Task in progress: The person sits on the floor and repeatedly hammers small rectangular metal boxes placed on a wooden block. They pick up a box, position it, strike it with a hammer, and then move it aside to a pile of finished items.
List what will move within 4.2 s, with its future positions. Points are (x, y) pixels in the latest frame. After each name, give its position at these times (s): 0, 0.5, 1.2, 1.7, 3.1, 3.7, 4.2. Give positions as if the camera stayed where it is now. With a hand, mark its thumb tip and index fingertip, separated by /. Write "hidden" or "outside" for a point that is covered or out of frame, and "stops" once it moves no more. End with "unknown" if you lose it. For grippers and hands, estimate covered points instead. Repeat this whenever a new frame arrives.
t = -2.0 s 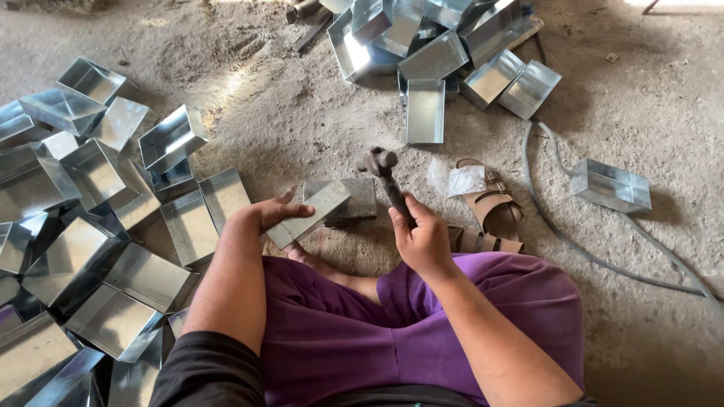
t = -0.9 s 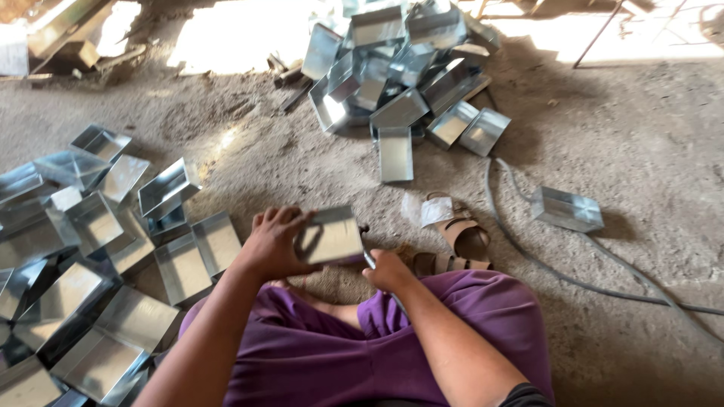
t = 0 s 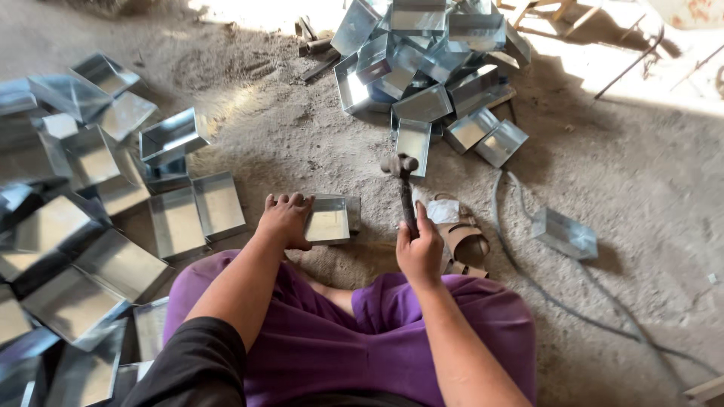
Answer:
ball-peen hammer: (406, 194) (357, 209) (527, 131) (396, 149) (399, 215) (391, 214) (419, 191)
small rectangular metal box: (317, 220) (316, 221) (335, 203) (340, 202) (314, 218) (320, 218) (339, 210)
left hand: (308, 252)/(310, 196) (311, 254)/(310, 193) (342, 239)/(315, 182) (343, 237)/(318, 180) (339, 212)/(311, 184) (316, 205)/(308, 188) (317, 205)/(319, 188)
right hand: (403, 223)/(415, 203) (366, 233)/(372, 212) (468, 181)/(464, 175) (394, 188)/(398, 169) (395, 230)/(396, 217) (387, 231)/(393, 216) (409, 219)/(420, 203)

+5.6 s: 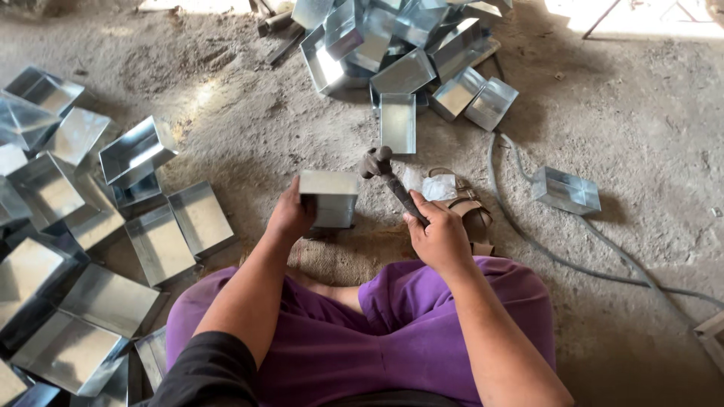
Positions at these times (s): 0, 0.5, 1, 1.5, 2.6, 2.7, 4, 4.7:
ball-peen hammer: (397, 190) (409, 200) (333, 233) (330, 231) (341, 223) (348, 216) (335, 234) (402, 200)
small rectangular metal box: (328, 198) (305, 200) (287, 187) (289, 187) (287, 194) (287, 195) (287, 193) (304, 199)
left hand: (311, 195)/(307, 179) (283, 196)/(256, 172) (271, 188)/(241, 166) (267, 192)/(235, 172) (267, 197)/(235, 176) (266, 199)/(234, 178) (267, 198)/(232, 184) (317, 234)/(320, 169)
right hand: (408, 214)/(412, 191) (409, 221)/(415, 204) (346, 249)/(344, 228) (345, 249)/(343, 229) (352, 244)/(354, 225) (356, 241)/(359, 222) (350, 256)/(350, 238) (395, 220)/(401, 215)

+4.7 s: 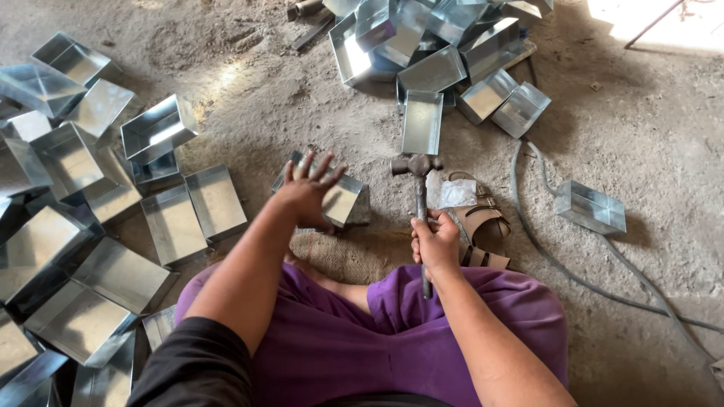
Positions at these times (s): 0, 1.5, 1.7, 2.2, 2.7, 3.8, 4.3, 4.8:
ball-peen hammer: (421, 201) (397, 226) (397, 227) (391, 242) (385, 258) (404, 227) (452, 193) (457, 192)
small rectangular metal box: (322, 192) (352, 203) (362, 206) (398, 256) outside hidden hidden hidden
small rectangular metal box: hidden hidden hidden hidden hidden (208, 326) (169, 237) (333, 185)
left hand: (333, 229)/(340, 163) (351, 230)/(339, 150) (355, 237)/(348, 149) (380, 300)/(407, 231) (462, 11)/outside (224, 358)/(218, 336) (143, 241)/(145, 232) (318, 172)/(322, 162)
right hand: (413, 221)/(419, 216) (400, 243)/(406, 237) (401, 246)/(405, 237) (386, 271)/(384, 254) (398, 271)/(398, 263) (408, 241)/(415, 233) (448, 209)/(456, 207) (445, 205)/(450, 192)

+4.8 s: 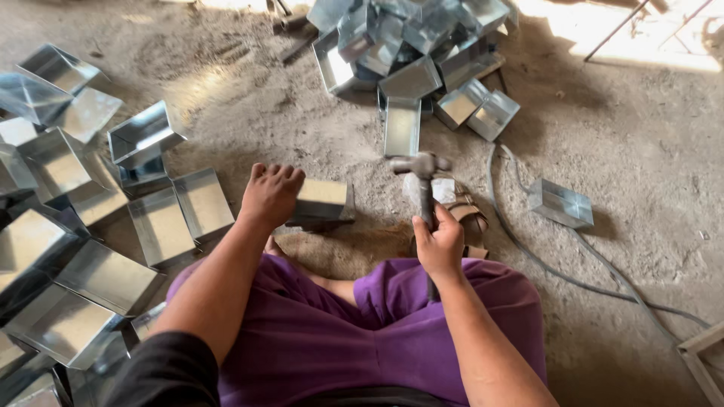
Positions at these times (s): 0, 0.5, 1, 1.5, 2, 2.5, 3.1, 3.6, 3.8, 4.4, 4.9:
ball-peen hammer: (427, 201) (412, 180) (403, 208) (567, 339) outside outside (501, 254) (379, 201) (381, 182) (427, 183) (379, 194)
small rectangular metal box: (310, 199) (302, 199) (308, 204) (177, 267) outside outside (287, 208) (331, 208) (337, 206) (292, 211) (289, 212)
left hand: (295, 187)/(299, 177) (309, 196)/(312, 188) (278, 200)/(281, 189) (133, 281)/(137, 266) outside outside (258, 217)/(257, 194) (303, 209)/(301, 189) (309, 211)/(305, 190) (301, 202)/(315, 191) (301, 208)/(312, 196)
right hand: (416, 214)/(420, 202) (403, 196)/(402, 193) (397, 222)/(404, 208) (539, 369)/(536, 342) outside outside (493, 292)/(474, 255) (383, 235)/(388, 207) (367, 214)/(374, 188) (410, 205)/(415, 188) (375, 211)/(379, 207)

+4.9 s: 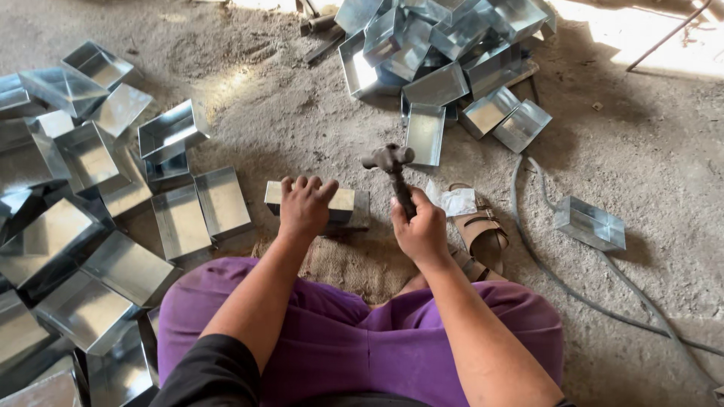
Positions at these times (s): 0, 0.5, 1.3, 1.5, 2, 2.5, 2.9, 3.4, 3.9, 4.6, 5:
ball-peen hammer: (399, 187) (398, 192) (381, 209) (406, 197) (390, 197) (510, 203) (399, 196) (517, 180) (411, 182) (404, 193) (378, 207)
small rectangular metal box: (310, 201) (316, 209) (317, 202) (319, 221) (319, 226) (334, 188) (336, 186) (315, 219) (312, 222) (319, 208) (319, 206)
left hand: (321, 197)/(332, 186) (324, 201)/(313, 175) (333, 231)/(312, 173) (332, 223)/(299, 176) (335, 213)/(296, 185) (350, 219)/(307, 166) (350, 218)/(308, 167) (324, 206)/(297, 187) (321, 208)/(295, 196) (330, 236)/(314, 180) (330, 234)/(315, 179)
right hand: (395, 203)/(399, 199) (392, 204)/(397, 202) (381, 218)/(391, 225) (400, 210)/(406, 223) (389, 212)/(396, 222) (490, 229)/(472, 218) (399, 211)/(405, 223) (515, 215)/(484, 208) (408, 192)/(406, 209) (395, 206)/(402, 214) (377, 215)/(392, 224)

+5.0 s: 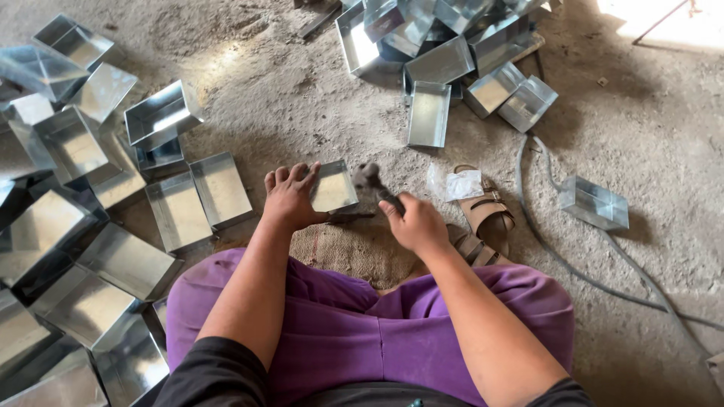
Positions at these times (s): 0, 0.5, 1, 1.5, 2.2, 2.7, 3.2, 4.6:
ball-peen hammer: (384, 193) (392, 187) (428, 183) (460, 159) (473, 158) (354, 166) (366, 165) (441, 180)
small rectangular metal box: (320, 190) (316, 189) (321, 200) (314, 194) (358, 188) (360, 185) (361, 185) (321, 190)
left hand: (332, 219)/(316, 161) (335, 214)/(312, 161) (302, 205)/(285, 162) (321, 188)/(327, 179) (333, 185)/(326, 166) (338, 190)/(334, 170) (333, 186)/(331, 171) (344, 212)/(317, 160)
right hand: (382, 202)/(396, 211) (391, 199)/(402, 213) (422, 184)/(420, 198) (455, 189)/(445, 183) (468, 187)/(460, 188) (368, 180)/(372, 167) (377, 188)/(380, 178) (427, 199)/(436, 200)

